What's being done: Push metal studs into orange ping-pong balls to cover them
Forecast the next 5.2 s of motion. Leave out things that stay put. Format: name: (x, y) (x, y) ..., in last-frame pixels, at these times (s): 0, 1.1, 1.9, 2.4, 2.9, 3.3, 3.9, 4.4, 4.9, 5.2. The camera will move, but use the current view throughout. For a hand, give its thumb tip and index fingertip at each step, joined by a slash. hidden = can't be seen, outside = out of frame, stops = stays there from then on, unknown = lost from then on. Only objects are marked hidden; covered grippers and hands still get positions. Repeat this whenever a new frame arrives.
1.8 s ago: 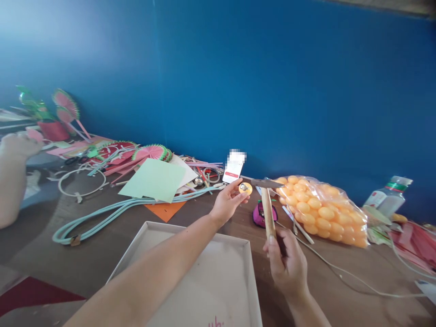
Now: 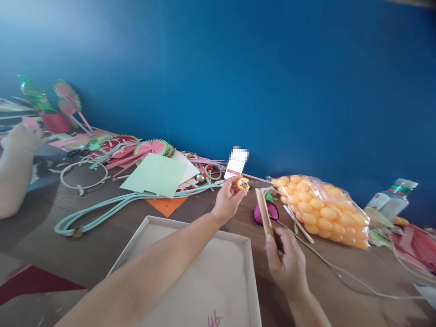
orange ping-pong ball with metal studs: (243, 183) (227, 179) (235, 182) (236, 184) (237, 185) (237, 185) (242, 188) (248, 192) (249, 193) (250, 195)
wooden-handled hammer: (268, 229) (259, 237) (264, 250) stops
left hand: (248, 189)/(241, 178) (231, 181)/(224, 173) (238, 186)/(233, 177) (240, 188)/(234, 178) (240, 188)/(235, 179) (240, 189)/(236, 180) (247, 191)/(241, 182) (251, 197)/(247, 185) (254, 198)/(248, 187) (256, 200)/(250, 190)
right hand: (269, 238)/(268, 232) (258, 239)/(259, 235) (267, 212)/(264, 209) (268, 213)/(265, 211) (266, 213)/(263, 212) (264, 208)/(263, 209) (260, 202)/(259, 202) (259, 207)/(260, 205) (263, 206)/(265, 206) (264, 206)/(267, 207)

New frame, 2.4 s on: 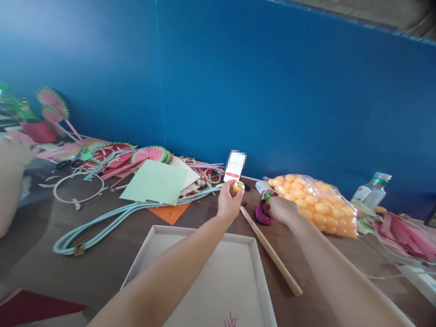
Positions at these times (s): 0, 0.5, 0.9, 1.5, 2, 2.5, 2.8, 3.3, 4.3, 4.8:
orange ping-pong ball with metal studs: (238, 187) (239, 188) (239, 188) (245, 190) (250, 194) (252, 195) (253, 196) (256, 198) stops
left hand: (243, 190)/(236, 182) (243, 191)/(237, 182) (243, 191)/(238, 183) (250, 193)/(243, 185) (254, 199)/(249, 188) (258, 200)/(250, 189) (260, 202)/(252, 192) (262, 206)/(255, 192) stops
right hand: (269, 212)/(266, 211) (268, 213)/(265, 212) (265, 208)/(265, 209) (263, 203)/(262, 203) (263, 208)/(263, 205) (267, 206)/(269, 206) (268, 207)/(271, 208) (266, 205)/(266, 205) stops

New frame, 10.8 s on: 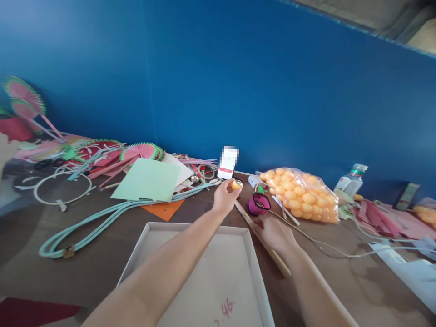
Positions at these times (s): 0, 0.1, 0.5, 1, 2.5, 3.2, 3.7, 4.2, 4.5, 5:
orange ping-pong ball with metal studs: (236, 185) (233, 184) (225, 180) (229, 181) (231, 181) (233, 181) (230, 180) (224, 180) (221, 178) (227, 179)
wooden-handled hammer: (260, 235) (260, 235) (259, 222) (262, 214) (259, 216) (264, 214) (260, 215) (260, 217) (255, 226) (256, 234)
left hand: (241, 189)/(235, 180) (238, 186)/(232, 179) (230, 180)/(223, 175) (235, 182)/(227, 177) (237, 182)/(231, 176) (237, 183)/(230, 175) (236, 184)/(229, 175) (229, 180)/(222, 176) (226, 178)/(219, 174) (231, 180)/(224, 175)
right hand: (253, 225)/(257, 227) (252, 227)/(255, 226) (255, 211)/(252, 215) (261, 216)/(257, 214) (260, 217)/(257, 214) (264, 216)/(260, 213) (261, 217)/(257, 214) (259, 216)/(256, 213) (252, 223)/(251, 219) (266, 205)/(263, 204)

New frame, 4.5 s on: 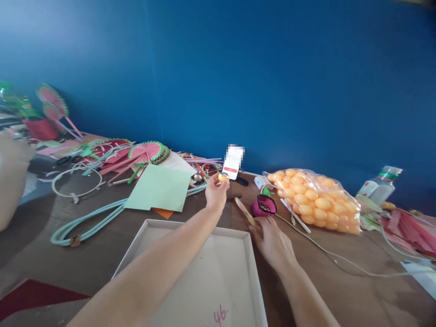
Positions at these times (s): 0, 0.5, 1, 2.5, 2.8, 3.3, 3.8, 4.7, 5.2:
orange ping-pong ball with metal studs: (223, 177) (229, 179) (232, 181) (235, 183) (236, 183) (238, 184) (245, 188) (252, 196) (253, 197)
wooden-handled hammer: (258, 231) (263, 243) stops
left hand: (228, 178)/(221, 174) (234, 180)/(226, 174) (236, 182)/(230, 176) (240, 184)/(233, 178) (241, 185)/(234, 179) (241, 186)/(235, 180) (250, 191)/(244, 183) (258, 203)/(254, 190) (258, 203)/(255, 190)
right hand: (254, 226)/(255, 223) (270, 208)/(267, 208) unknown

